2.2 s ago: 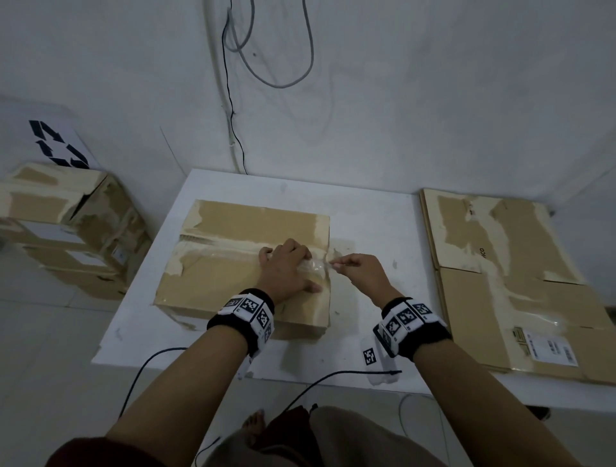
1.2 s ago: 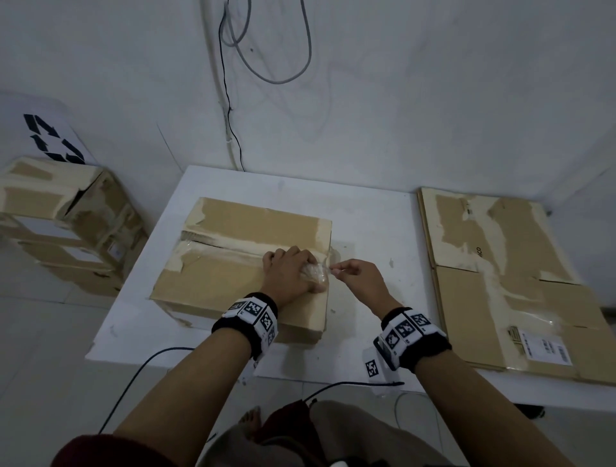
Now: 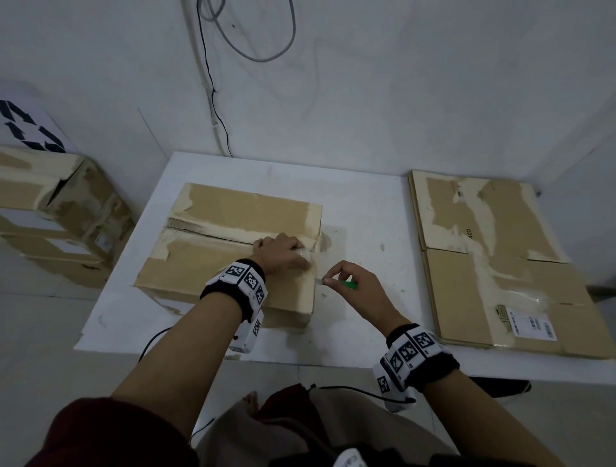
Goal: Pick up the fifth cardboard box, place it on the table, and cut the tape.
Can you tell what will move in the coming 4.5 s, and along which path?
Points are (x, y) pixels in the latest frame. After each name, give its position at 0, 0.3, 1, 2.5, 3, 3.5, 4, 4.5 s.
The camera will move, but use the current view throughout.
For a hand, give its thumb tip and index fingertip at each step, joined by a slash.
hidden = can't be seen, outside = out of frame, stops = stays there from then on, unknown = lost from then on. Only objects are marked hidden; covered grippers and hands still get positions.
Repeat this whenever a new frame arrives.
brown cardboard box with torn tape marks: (233, 249) (232, 250) (233, 252) (235, 237) (236, 232) (234, 228) (233, 227) (232, 218)
green utility knife: (345, 283) (345, 285) (335, 279) (338, 227) (328, 193) (306, 169) (300, 172) (337, 241)
left hand: (312, 265)/(305, 253) (316, 265)/(305, 253) (312, 263)/(301, 247) (291, 272)/(271, 245) (286, 208)/(269, 215) (284, 187)/(283, 185) (281, 187)/(281, 185) (248, 135)/(260, 139)
right hand: (327, 277)/(329, 280) (329, 277)/(330, 280) (323, 273)/(329, 276) (329, 221)/(334, 221) (328, 194)/(330, 203) (314, 180)/(316, 181) (310, 194)/(309, 195) (338, 250)/(346, 259)

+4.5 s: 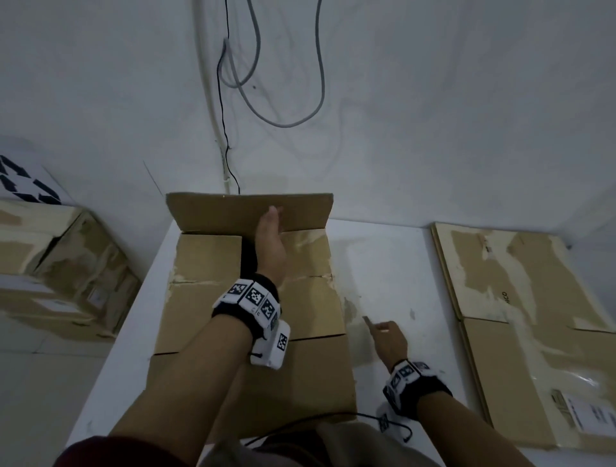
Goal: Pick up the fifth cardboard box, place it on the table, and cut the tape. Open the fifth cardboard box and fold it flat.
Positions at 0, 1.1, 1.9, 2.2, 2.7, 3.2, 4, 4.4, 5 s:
brown cardboard box with torn tape marks: (252, 303) (258, 298) (255, 315) (254, 301) (223, 310) (231, 338) (259, 338) (253, 349) (230, 323)
green utility knife: (373, 328) (376, 343) stops
left hand: (272, 209)/(283, 209) (181, 216)/(185, 206) (166, 343)/(170, 310) (167, 319)/(164, 315) (149, 352)/(177, 358) (80, 331)/(129, 321) (192, 341)/(194, 336) (229, 425)/(236, 433) (151, 252)/(122, 253)
right hand: (366, 323)/(374, 331) (318, 210)/(315, 206) (308, 336)/(322, 287) (298, 374)/(312, 348) (272, 318)/(288, 307) (289, 299)/(295, 297) (290, 323)/(301, 305) (281, 315)/(291, 298) (270, 293)/(281, 281)

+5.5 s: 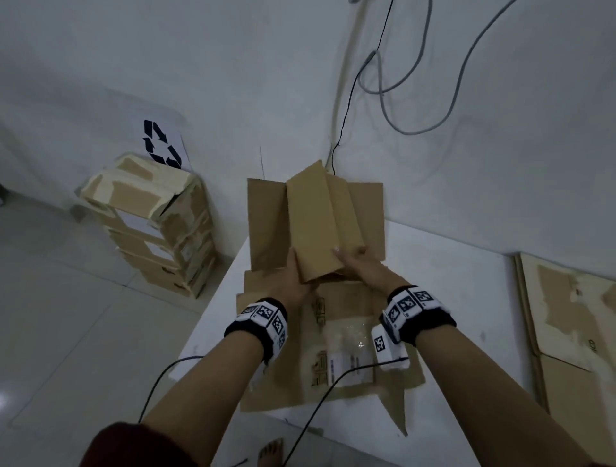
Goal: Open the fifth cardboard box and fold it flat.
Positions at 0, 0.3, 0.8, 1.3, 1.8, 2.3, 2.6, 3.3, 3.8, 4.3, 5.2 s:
brown cardboard box with torn tape marks: (322, 294) (315, 303) (310, 308) (314, 310) (312, 308) (314, 302) (313, 302) (313, 304) (313, 310) (314, 313) (383, 331)
left hand: (320, 278)/(289, 245) (296, 282)/(293, 281) (268, 292)/(227, 286) (303, 357)/(301, 327) (307, 305)/(300, 288) (306, 270)/(300, 252) (304, 240)/(298, 227) (280, 280)/(271, 262) (268, 298)/(254, 281) (262, 316)/(245, 322) (321, 286)/(321, 285)
right hand: (331, 245)/(354, 248) (326, 287)/(354, 262) (373, 321)/(399, 297) (321, 358)/(324, 330) (325, 312)/(334, 288) (327, 274)/(337, 256) (331, 243)/(340, 230) (364, 291)/(373, 274) (376, 310)/(384, 294) (377, 336)/(388, 325) (479, 342)/(482, 333)

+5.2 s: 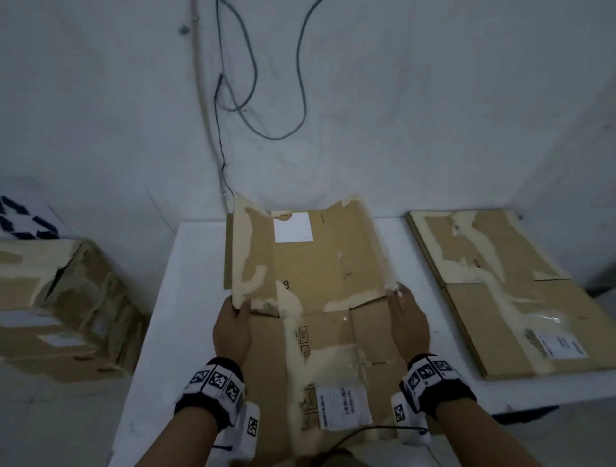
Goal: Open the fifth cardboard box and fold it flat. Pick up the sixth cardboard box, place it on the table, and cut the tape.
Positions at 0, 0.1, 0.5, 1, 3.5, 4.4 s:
brown cardboard box with torn tape marks: (316, 318) (338, 308) (433, 291) (494, 294) hidden hidden
left hand: (245, 300)/(247, 299) (271, 286)/(272, 283) (385, 257)/(383, 256) (461, 261)/(449, 262) unknown
right hand: (393, 293)/(394, 285) (418, 287)/(420, 282) (537, 270)/(531, 268) (587, 263)/(582, 268) unknown

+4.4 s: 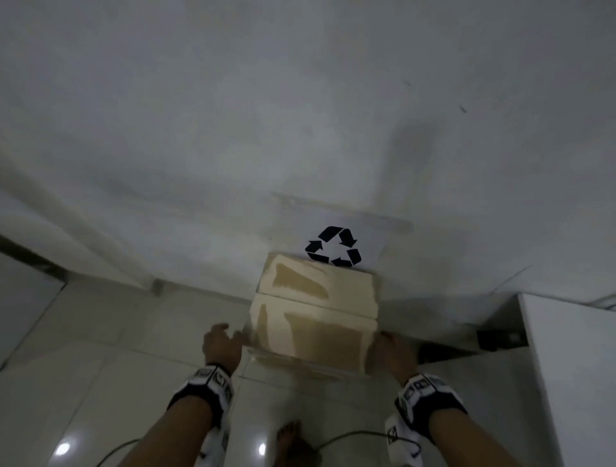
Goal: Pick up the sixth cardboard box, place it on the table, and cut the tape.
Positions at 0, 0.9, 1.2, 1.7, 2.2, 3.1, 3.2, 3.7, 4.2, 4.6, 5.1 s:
brown cardboard box with torn tape marks: (314, 313) (360, 331) (466, 353) outside outside outside outside outside outside outside outside
left hand: (238, 336)/(227, 333) (301, 292)/(285, 312) (397, 310)/(377, 324) outside outside outside outside outside outside outside outside
right hand: (379, 343)/(377, 350) (431, 338)/(429, 349) (588, 380)/(572, 392) outside outside outside outside outside outside outside outside

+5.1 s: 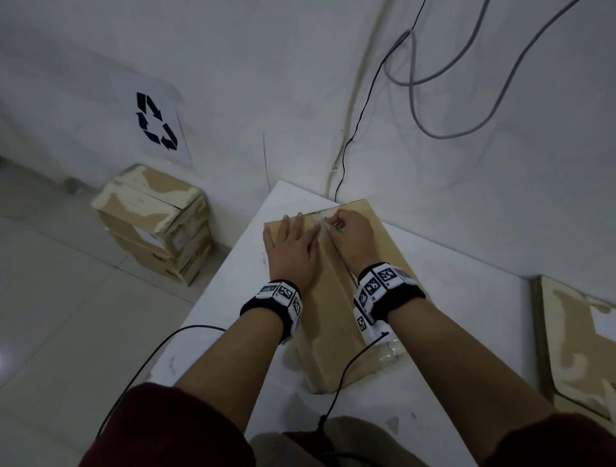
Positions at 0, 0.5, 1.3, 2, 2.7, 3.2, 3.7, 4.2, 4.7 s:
green utility knife: (336, 226) (330, 233) (367, 293) (406, 364) (420, 363) (416, 368) (416, 367) (416, 368) (422, 368)
left hand: (315, 238)/(318, 224) (314, 237)/(318, 224) (342, 287)/(347, 273) (345, 288)/(346, 275) (397, 354)/(383, 333) (393, 347)/(382, 333) (393, 346)/(383, 332) (393, 346)/(383, 332) (384, 335)/(381, 334)
right hand: (328, 220)/(330, 226) (335, 235)/(330, 240) (362, 295)/(358, 294) (404, 364)/(393, 357) (413, 360)/(403, 355) (416, 368)/(411, 365) (415, 367)/(411, 365) (411, 367)/(406, 363) (411, 357)/(407, 356)

